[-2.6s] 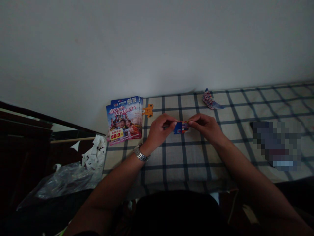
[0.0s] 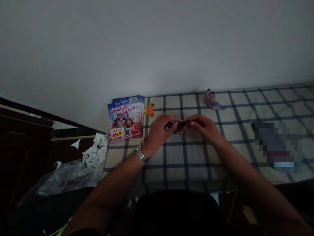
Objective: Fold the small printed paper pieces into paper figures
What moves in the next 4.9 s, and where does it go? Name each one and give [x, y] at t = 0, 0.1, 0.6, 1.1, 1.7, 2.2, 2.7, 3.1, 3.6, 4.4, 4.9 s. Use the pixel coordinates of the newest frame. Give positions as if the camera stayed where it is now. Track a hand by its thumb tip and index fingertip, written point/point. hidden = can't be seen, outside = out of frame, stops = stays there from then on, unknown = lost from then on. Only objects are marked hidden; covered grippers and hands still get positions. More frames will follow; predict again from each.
folded colorful printed paper: [181, 127] [181, 129] [181, 130] [183, 131] [184, 132] [183, 132] [186, 130] [186, 131] [188, 132] [188, 134] [188, 135]
left hand: [177, 123]/[178, 122] [179, 125]/[179, 123] [177, 122]/[177, 122] [181, 127]/[182, 125] [180, 126]/[180, 124] [178, 124]/[179, 124] [185, 133]/[184, 127] [183, 127]/[183, 126] [184, 128]/[183, 127] [185, 129]/[183, 128] [186, 130]/[184, 130]

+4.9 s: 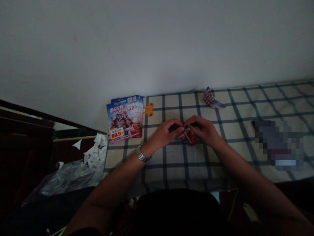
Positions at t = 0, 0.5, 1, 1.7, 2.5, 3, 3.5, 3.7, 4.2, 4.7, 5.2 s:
folded colorful printed paper: [187, 134] [185, 134] [184, 133] [180, 130] [182, 126] [183, 129] [183, 129] [183, 129] [184, 129] [184, 128] [184, 126]
left hand: [186, 129]/[183, 129] [183, 127]/[181, 128] [183, 128]/[181, 128] [179, 123]/[176, 125] [176, 119]/[174, 122] [181, 125]/[181, 121] [180, 125]/[181, 123] [181, 126]/[181, 123] [180, 126]/[182, 123] [180, 126]/[182, 123] [178, 122]/[178, 121]
right hand: [187, 127]/[186, 127] [187, 126]/[184, 124] [186, 127]/[184, 126] [185, 128]/[184, 124] [187, 124]/[187, 116] [188, 123]/[187, 121] [187, 124]/[186, 123] [187, 124]/[187, 123] [187, 125]/[187, 123] [187, 125]/[187, 123] [190, 122]/[190, 123]

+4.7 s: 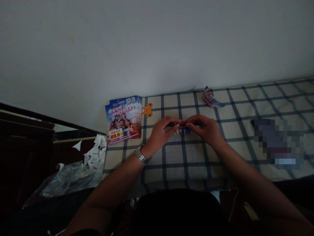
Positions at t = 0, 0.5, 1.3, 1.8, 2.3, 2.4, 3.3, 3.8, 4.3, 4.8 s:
folded colorful printed paper: [183, 128] [183, 126] [183, 125] [182, 125] [181, 125] [182, 125] [185, 125] [185, 124] [185, 121] [181, 118]
left hand: [179, 126]/[181, 123] [177, 122]/[177, 121] [178, 123]/[176, 121] [177, 122]/[175, 121] [176, 121]/[172, 123] [176, 121]/[173, 122] [177, 124]/[178, 117] [184, 132]/[184, 124] [181, 130]/[184, 126] [176, 128]/[184, 122]
right hand: [186, 125]/[186, 122] [189, 122]/[189, 122] [191, 122]/[189, 122] [190, 122]/[189, 122] [189, 122]/[188, 121] [188, 122]/[188, 121] [190, 119]/[191, 116] [189, 119]/[192, 117] [190, 118]/[191, 117] [188, 120]/[187, 118]

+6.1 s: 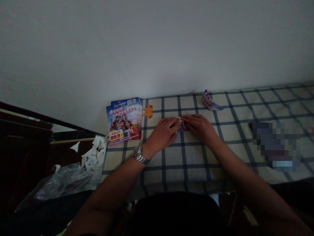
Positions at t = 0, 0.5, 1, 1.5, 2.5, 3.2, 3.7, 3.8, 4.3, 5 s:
folded colorful printed paper: [181, 123] [182, 124] [181, 124] [181, 124] [181, 126] [181, 128] stops
left hand: [175, 133]/[181, 129] [181, 135]/[183, 126] [179, 131]/[182, 126] [180, 132]/[182, 124] [179, 131]/[182, 127] [179, 131]/[178, 130] [177, 129]/[176, 127] [176, 128]/[176, 126] stops
right hand: [187, 125]/[181, 120] [187, 126]/[181, 120] [188, 126]/[183, 121] [186, 128]/[182, 124] [185, 131]/[183, 128] [187, 131]/[183, 130] [187, 128]/[183, 128] [186, 127]/[183, 125] [184, 125]/[181, 124] [182, 126]/[180, 117]

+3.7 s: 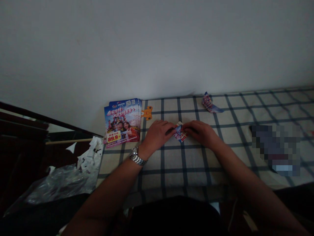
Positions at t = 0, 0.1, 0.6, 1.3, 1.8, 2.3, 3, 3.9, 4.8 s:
left hand: [177, 131]/[175, 129] [176, 130]/[175, 128] [175, 128]/[175, 125] [176, 129]/[176, 126] [176, 129]/[176, 127] [178, 128]/[179, 124] [179, 129]/[180, 126] [176, 123]/[177, 125] [178, 126]/[176, 126]
right hand: [186, 130]/[183, 130] [186, 129]/[182, 127] [184, 127]/[181, 126] [182, 128]/[180, 119] [183, 130]/[183, 124] [184, 130]/[186, 123] [185, 128]/[184, 129] [188, 125]/[187, 127] [187, 125]/[187, 127]

